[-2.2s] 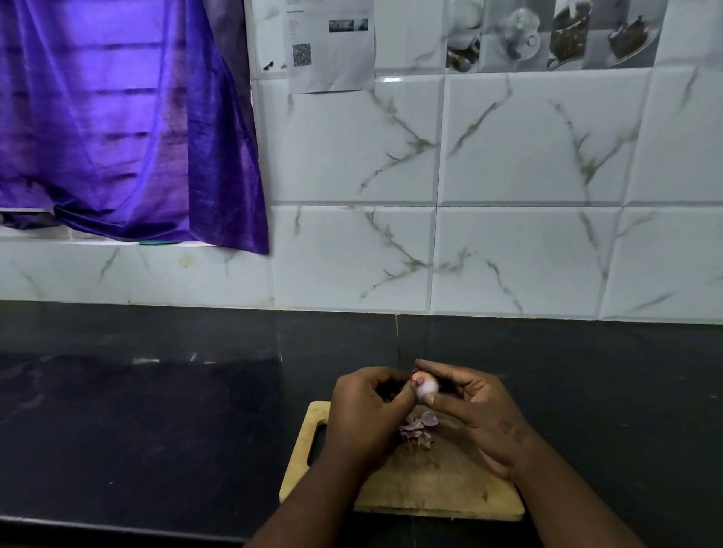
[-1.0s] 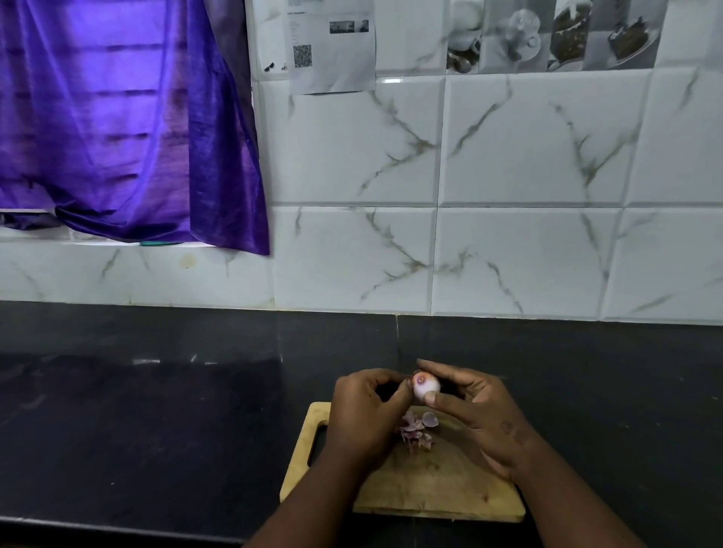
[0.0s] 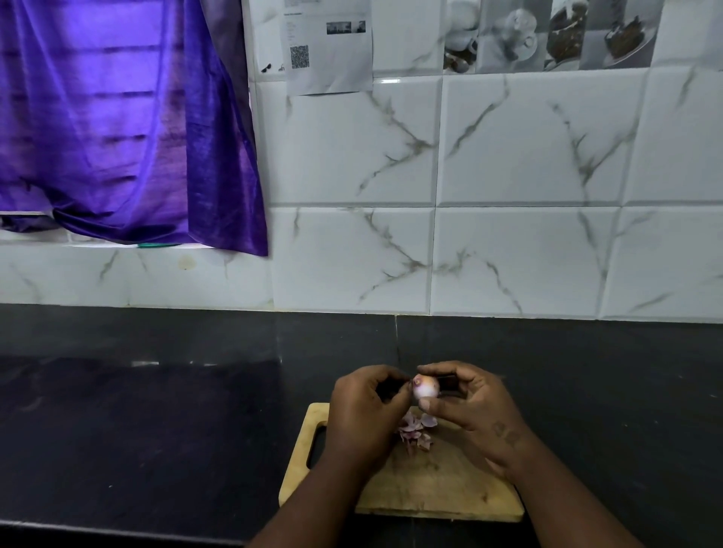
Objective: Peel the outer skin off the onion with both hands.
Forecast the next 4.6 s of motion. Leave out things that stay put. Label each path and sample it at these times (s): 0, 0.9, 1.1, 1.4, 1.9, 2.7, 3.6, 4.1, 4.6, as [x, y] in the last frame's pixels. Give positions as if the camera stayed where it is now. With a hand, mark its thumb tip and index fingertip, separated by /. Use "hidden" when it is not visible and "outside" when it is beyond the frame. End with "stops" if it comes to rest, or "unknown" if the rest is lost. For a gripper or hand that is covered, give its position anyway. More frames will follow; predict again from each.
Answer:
small red onion: [426, 386] [430, 371] [431, 371] [437, 370] [427, 382] [426, 382] [424, 388] [427, 380] [427, 377]
left hand: [410, 387]/[414, 380] [393, 366]/[404, 393] [411, 370]/[412, 389] [409, 389]/[408, 392] [416, 380]/[418, 376] [414, 384]/[415, 379] [407, 386]/[407, 388] [396, 380]/[407, 386] [402, 384]/[399, 396]
right hand: [421, 406]/[422, 373] [439, 382]/[433, 356] [435, 383]/[433, 357] [439, 388]/[438, 353] [430, 398]/[424, 363] [429, 398]/[423, 361] [421, 410]/[423, 375] [431, 394]/[427, 365] [427, 392]/[427, 361]

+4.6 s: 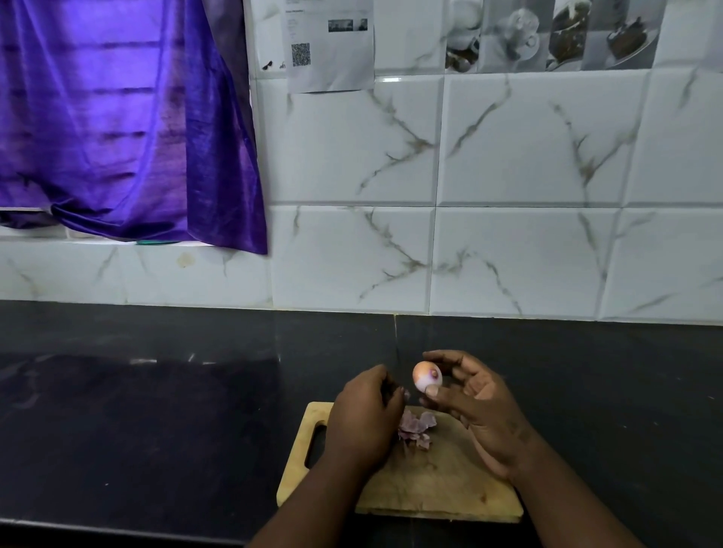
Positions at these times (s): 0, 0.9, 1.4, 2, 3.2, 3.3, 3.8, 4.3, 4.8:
small red onion: [427, 376] [426, 382] [427, 382] [426, 380] [429, 381] [429, 382] [426, 377] [415, 387] [417, 387]
left hand: [401, 384]/[398, 395] [418, 382]/[417, 380] [412, 383]/[415, 376] [403, 386]/[401, 391] [411, 378]/[412, 379] [415, 382]/[414, 382] [401, 394]/[399, 401] [414, 376]/[408, 375] [396, 382]/[407, 373]
right hand: [427, 391]/[427, 361] [426, 394]/[422, 364] [425, 395]/[423, 365] [424, 400]/[428, 368] [425, 401]/[429, 369] [423, 400]/[429, 370] [430, 391]/[422, 362] [412, 394]/[407, 372] [411, 395]/[408, 369]

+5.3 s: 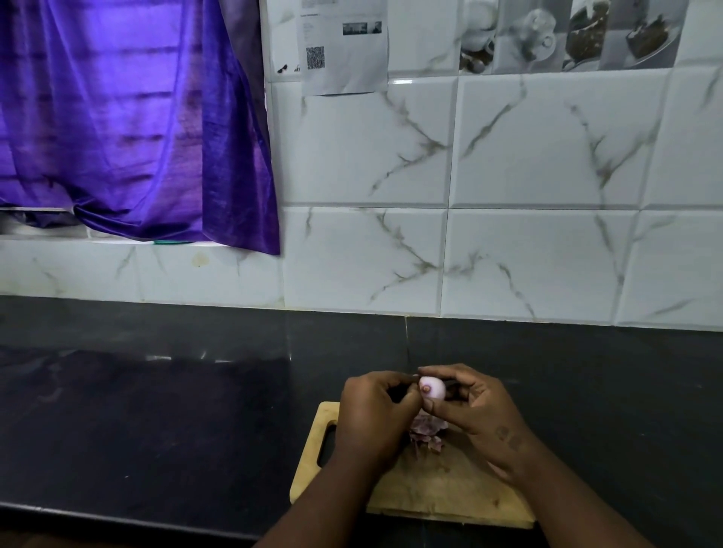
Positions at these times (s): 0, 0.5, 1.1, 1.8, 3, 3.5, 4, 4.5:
left hand: [419, 385]/[419, 372] [421, 387]/[422, 379] [420, 390]/[422, 386] [417, 378]/[417, 383] [427, 383]/[418, 392] [423, 382]/[423, 398] [411, 383]/[407, 393] [420, 388]/[429, 366]
right hand: [425, 401]/[423, 374] [425, 404]/[426, 376] [424, 405]/[425, 378] [427, 405]/[429, 371] [430, 404]/[434, 374] [431, 407]/[433, 374] [435, 397]/[433, 369] [445, 383]/[433, 359]

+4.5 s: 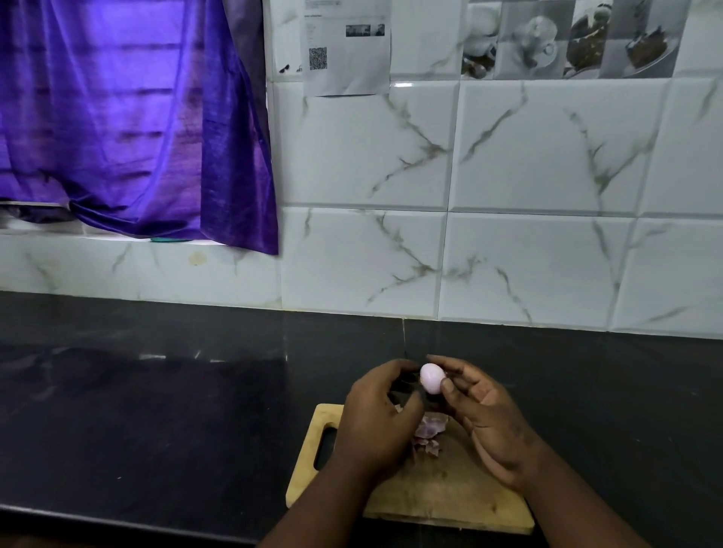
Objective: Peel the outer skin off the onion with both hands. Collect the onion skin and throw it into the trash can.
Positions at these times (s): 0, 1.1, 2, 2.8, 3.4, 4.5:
small red onion: [433, 379] [438, 388] [437, 375] [440, 390] [443, 387] [453, 381]
left hand: [419, 392]/[428, 369] [417, 392]/[424, 381] [425, 392]/[428, 368] [390, 376]/[400, 376] [405, 392]/[421, 387] [383, 350]/[402, 375]
right hand: [443, 386]/[431, 363] [428, 407]/[436, 376] [443, 378]/[434, 364] [433, 391]/[440, 385] [437, 385]/[444, 384] [464, 366]/[445, 377]

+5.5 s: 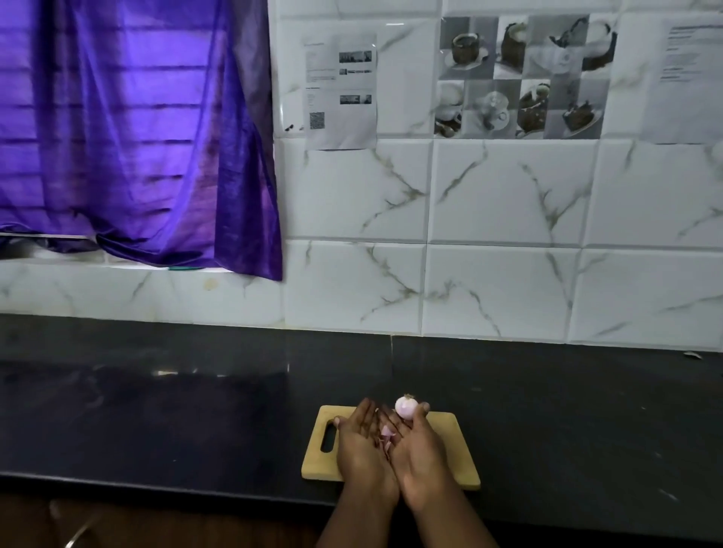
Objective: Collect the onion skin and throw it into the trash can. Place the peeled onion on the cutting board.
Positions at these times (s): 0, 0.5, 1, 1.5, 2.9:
small red onion: [407, 407] outside outside outside [399, 436]
pile of onion skins: [386, 435] outside outside outside hidden
left hand: [341, 411]/[369, 403] outside outside outside [349, 431]/[376, 430]
right hand: [416, 400]/[384, 410] [204, 526]/[153, 544] outside outside [394, 456]/[396, 428]

